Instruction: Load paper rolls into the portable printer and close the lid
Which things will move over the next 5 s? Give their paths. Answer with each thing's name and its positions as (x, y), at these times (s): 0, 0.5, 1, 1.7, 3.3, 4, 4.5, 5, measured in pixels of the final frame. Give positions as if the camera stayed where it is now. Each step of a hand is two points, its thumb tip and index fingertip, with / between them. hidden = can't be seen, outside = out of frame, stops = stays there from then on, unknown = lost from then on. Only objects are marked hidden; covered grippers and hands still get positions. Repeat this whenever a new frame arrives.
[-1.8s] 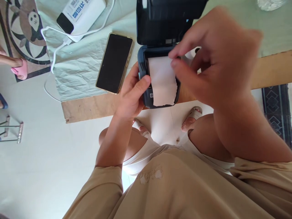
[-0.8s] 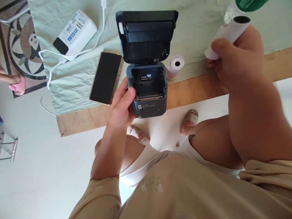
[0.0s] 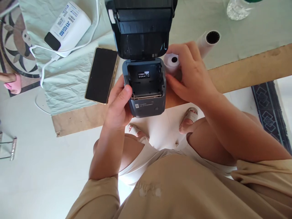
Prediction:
dark portable label printer: (145, 80) (143, 81) (144, 82) (143, 90) (144, 80) (145, 86) stops
white paper roll with narrow core: (172, 63) (179, 65) (180, 66) (156, 77) (148, 91) (147, 110) (147, 108) (146, 107)
left hand: (128, 82)/(140, 74) (127, 81)/(140, 74) (127, 83)/(139, 77) (131, 83)/(137, 75) (149, 106)/(132, 65) (138, 95)/(133, 68) (129, 86)/(131, 64) (126, 78)/(129, 65)
right hand: (167, 78)/(162, 56) (178, 66)/(177, 55) (178, 62)/(177, 53) (154, 85)/(139, 57) (161, 58)/(156, 22) (149, 96)/(143, 62) (149, 95)/(142, 58) (151, 101)/(145, 56)

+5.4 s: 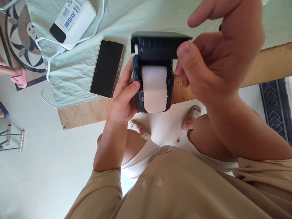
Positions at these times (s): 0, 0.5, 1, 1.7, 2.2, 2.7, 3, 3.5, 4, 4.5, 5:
dark portable label printer: (153, 74) (157, 80) (151, 72) (152, 73) (152, 73) (152, 72) (151, 79) (149, 69) (153, 72) (153, 80) (152, 83)
white paper roll with wide black core: (217, 38) (217, 38) (217, 38) (217, 38) (219, 37) (204, 26) (155, 67) (150, 81) (156, 84) (157, 102) (155, 106)
white paper roll with narrow core: (155, 79) (159, 84) (218, 25) (185, 52) stops
left hand: (139, 78)/(141, 57) (143, 85)/(148, 62) (132, 72)/(140, 59) (135, 74)/(142, 58) (136, 75)/(140, 55) (136, 74)/(139, 57) (135, 76)/(137, 59) (140, 82)/(141, 59) (154, 95)/(139, 59) (153, 96)/(139, 58) (144, 82)/(146, 67)
right hand: (181, 41)/(180, 37) (160, 89)/(159, 79) (215, 28)/(189, 26) (200, 52)/(200, 28) (210, 50)/(229, 3) (179, 70)/(183, 20) (168, 71)/(158, 67) (155, 98)/(157, 100) (186, 50)/outside (171, 81)/(163, 58) (163, 90)/(158, 65)

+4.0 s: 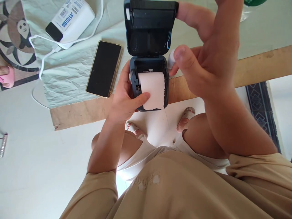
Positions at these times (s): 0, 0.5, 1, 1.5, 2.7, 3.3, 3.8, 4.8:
dark portable label printer: (149, 72) (150, 80) (149, 83) (148, 82) (149, 82) (149, 79) (152, 82) (144, 73)
white paper roll with wide black core: (152, 84) (153, 100) (150, 105) (150, 103) (151, 102) (151, 101) (154, 105) (144, 83)
left hand: (151, 94)/(136, 60) (150, 95)/(136, 59) (141, 81)/(143, 68) (141, 80)/(143, 69) (143, 81)/(144, 68) (144, 81)/(143, 68) (127, 76)/(145, 64) (116, 71)/(131, 73)
right hand: (179, 51)/outside (166, 81)/(159, 60) (159, 89)/(154, 66) unknown

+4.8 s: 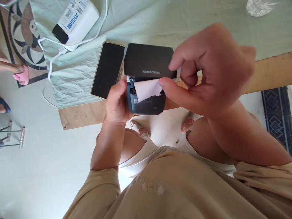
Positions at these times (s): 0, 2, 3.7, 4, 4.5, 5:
dark portable label printer: (148, 78) (146, 81) (147, 80) (146, 84) (141, 77) (149, 79)
white paper roll with wide black core: (148, 89) (238, 34) hidden (217, 50) stops
white paper roll with narrow core: (187, 59) (187, 59) (199, 45) (154, 73) (144, 90) (150, 91)
left hand: (119, 76)/(135, 78) (124, 82)/(141, 79) (131, 81)/(143, 76) (132, 80)/(143, 76) (129, 85)/(139, 83) (148, 105)/(138, 67)
right hand: (164, 78)/(169, 75) (215, 56)/(223, 31) (188, 69)/(194, 3) (161, 71)/(148, 69) (147, 96)/(149, 103) (179, 56)/(173, 26)

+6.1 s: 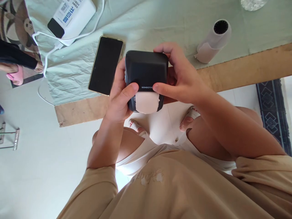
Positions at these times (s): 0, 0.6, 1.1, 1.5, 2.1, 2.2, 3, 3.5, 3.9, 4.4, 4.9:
dark portable label printer: (146, 78) (146, 77) (146, 77) (145, 77) (143, 71) (144, 68) (141, 73) (142, 72) (142, 72) (143, 71) (144, 70)
white paper roll with wide black core: (214, 41) (214, 41) (214, 41) (214, 41) (214, 41) (214, 41) (214, 41) (214, 41) (214, 41) (215, 37) (225, 25)
white paper roll with narrow core: (147, 102) (147, 101) (147, 101) (147, 101) (144, 76) (146, 76) (159, 55) (190, 43) (176, 57) stops
left hand: (136, 84)/(135, 60) (136, 80)/(135, 59) (121, 67)/(135, 57) (113, 69)/(132, 54) (122, 68)/(131, 53) (130, 75)/(131, 52) (128, 74)/(133, 57) (126, 72)/(131, 57) (126, 73)/(133, 58) (128, 73)/(133, 55) (129, 72)/(132, 54)
right hand: (153, 88)/(152, 56) (153, 87)/(151, 55) (154, 87)/(152, 53) (154, 89)/(154, 52) (156, 53)/(158, 22) (168, 24)/(170, 20) (168, 63)/(161, 31) (170, 56)/(183, 44) (175, 68)/(181, 41) (203, 48)/(210, 30) (228, 19)/(225, 13)

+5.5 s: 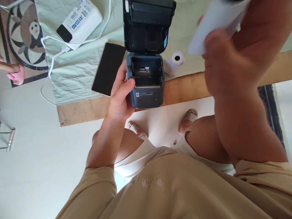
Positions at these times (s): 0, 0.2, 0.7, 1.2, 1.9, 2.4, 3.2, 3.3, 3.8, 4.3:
white paper roll with wide black core: (218, 23) (156, 67) (143, 75) (149, 83) (147, 101) (148, 100) (146, 80) (145, 79) (152, 82) (224, 35)
left hand: (131, 79)/(134, 59) (132, 77)/(136, 61) (129, 74)/(137, 60) (145, 90)/(137, 60) (138, 82)/(141, 68) (124, 67)/(142, 64) (127, 69)/(140, 60) (125, 67)/(140, 59) (130, 72)/(145, 66) (129, 69)/(142, 65)
right hand: (206, 38)/outside (160, 74)/(157, 66) (150, 78)/(149, 88) (170, 43)/(159, 12) (152, 86)/(144, 66) (153, 83)/(148, 64) (169, 54)/(159, 60) (168, 59)/(159, 54) (158, 89)/(149, 73) (223, 22)/(222, 23)

